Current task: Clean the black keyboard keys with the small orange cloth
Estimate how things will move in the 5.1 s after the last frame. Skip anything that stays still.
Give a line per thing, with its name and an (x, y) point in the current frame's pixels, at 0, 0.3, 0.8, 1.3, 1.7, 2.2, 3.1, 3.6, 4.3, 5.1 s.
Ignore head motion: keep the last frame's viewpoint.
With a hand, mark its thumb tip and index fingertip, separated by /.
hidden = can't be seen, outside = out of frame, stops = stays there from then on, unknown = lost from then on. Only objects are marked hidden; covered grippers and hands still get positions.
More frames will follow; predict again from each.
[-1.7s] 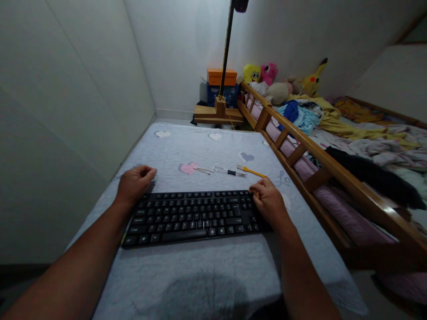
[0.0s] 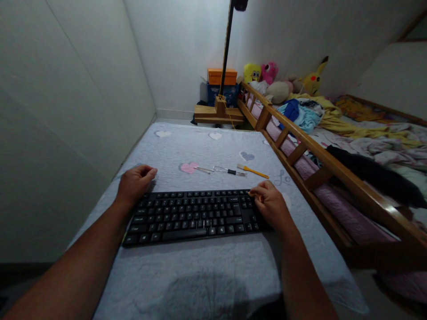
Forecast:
small orange cloth: (252, 195) (246, 198) (248, 198) (253, 198) (257, 197) (249, 199) (250, 199) (244, 199) (255, 198) (246, 205)
right hand: (257, 197)/(249, 196) (252, 201)/(243, 201) (255, 201)/(246, 200) (259, 201)/(250, 201) (262, 200)/(253, 198) (255, 201)/(246, 201) (258, 202)/(248, 200) (251, 200)/(242, 201) (261, 201)/(252, 199) (253, 207)/(243, 207)

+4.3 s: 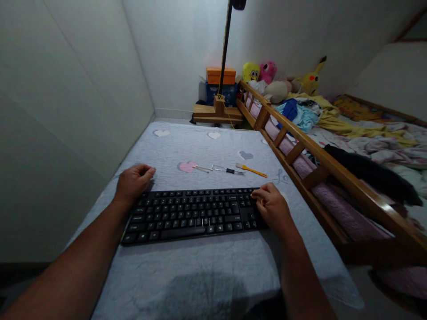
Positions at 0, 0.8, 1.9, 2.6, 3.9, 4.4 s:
small orange cloth: (254, 196) (244, 203) (253, 197) (259, 195) (263, 207) (268, 221)
right hand: (260, 200)/(250, 198) (251, 206)/(242, 206) (260, 201)/(251, 199) (265, 198)/(258, 195) (269, 210)/(261, 209) (275, 225)/(265, 224)

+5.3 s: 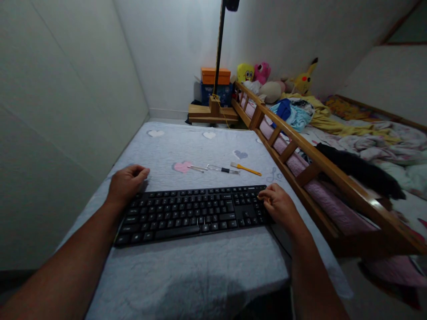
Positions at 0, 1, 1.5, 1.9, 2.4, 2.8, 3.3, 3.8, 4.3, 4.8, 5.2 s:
small orange cloth: (260, 197) (266, 221) (268, 220) (275, 219) (270, 219) (278, 216) (261, 214) (267, 212) (271, 211) (266, 213) (276, 209)
right hand: (266, 200)/(257, 198) (273, 224)/(264, 223) (275, 221)/(266, 222) (281, 220)/(273, 219) (277, 221)/(269, 221) (284, 220)/(276, 218) (269, 217)/(259, 215) (274, 214)/(264, 213) (278, 215)/(269, 213) (274, 215)/(264, 214) (282, 213)/(274, 211)

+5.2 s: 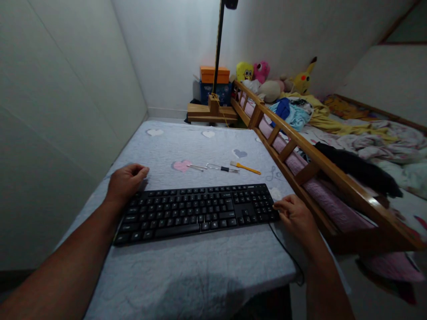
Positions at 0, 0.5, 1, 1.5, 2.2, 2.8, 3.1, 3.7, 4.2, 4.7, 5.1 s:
small orange cloth: (276, 207) (268, 188) (272, 202) (277, 211) (272, 195) (272, 202) (276, 211) (270, 192) (270, 199) (277, 213) (274, 206)
right hand: (281, 211)/(273, 209) (272, 191)/(264, 191) (278, 205)/(269, 203) (283, 215)/(274, 213) (276, 198)/(269, 197) (278, 204)/(269, 204) (283, 213)/(273, 213) (275, 195)/(268, 195) (277, 201)/(268, 202) (283, 215)/(275, 216) (280, 208)/(272, 208)

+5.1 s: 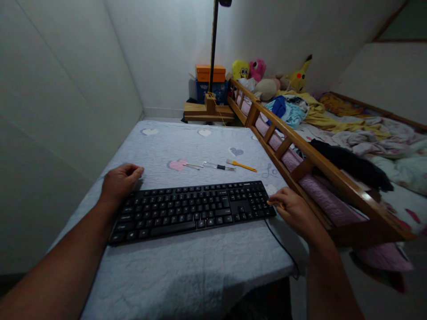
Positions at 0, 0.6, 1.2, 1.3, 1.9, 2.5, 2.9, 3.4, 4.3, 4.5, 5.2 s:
small orange cloth: (270, 203) (261, 193) (266, 209) (268, 212) (253, 186) (258, 201) (261, 211) (255, 193) (254, 207) (256, 214) (249, 214)
right hand: (276, 204)/(268, 205) (266, 195)/(258, 195) (274, 211)/(265, 212) (274, 214)/(266, 215) (258, 187)/(251, 188) (265, 202)/(256, 203) (268, 212)/(259, 213) (261, 195)/(252, 196) (261, 208)/(252, 210) (262, 214)/(253, 217) (256, 216)/(246, 216)

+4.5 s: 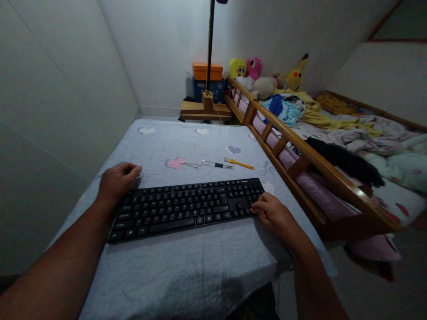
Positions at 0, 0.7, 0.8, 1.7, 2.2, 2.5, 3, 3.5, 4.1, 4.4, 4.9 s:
small orange cloth: (254, 210) (246, 211) (244, 211) (248, 210) (236, 214) (243, 212) (246, 205) (241, 209) (248, 209) (249, 213) (231, 194)
right hand: (260, 210)/(251, 213) (254, 212)/(244, 212) (251, 213)/(241, 213) (257, 211)/(247, 213) (245, 214)/(235, 217) (253, 213)/(241, 215) (253, 208)/(244, 208) (249, 211)/(239, 211) (256, 211)/(246, 212) (257, 214)/(246, 215) (237, 194)/(229, 197)

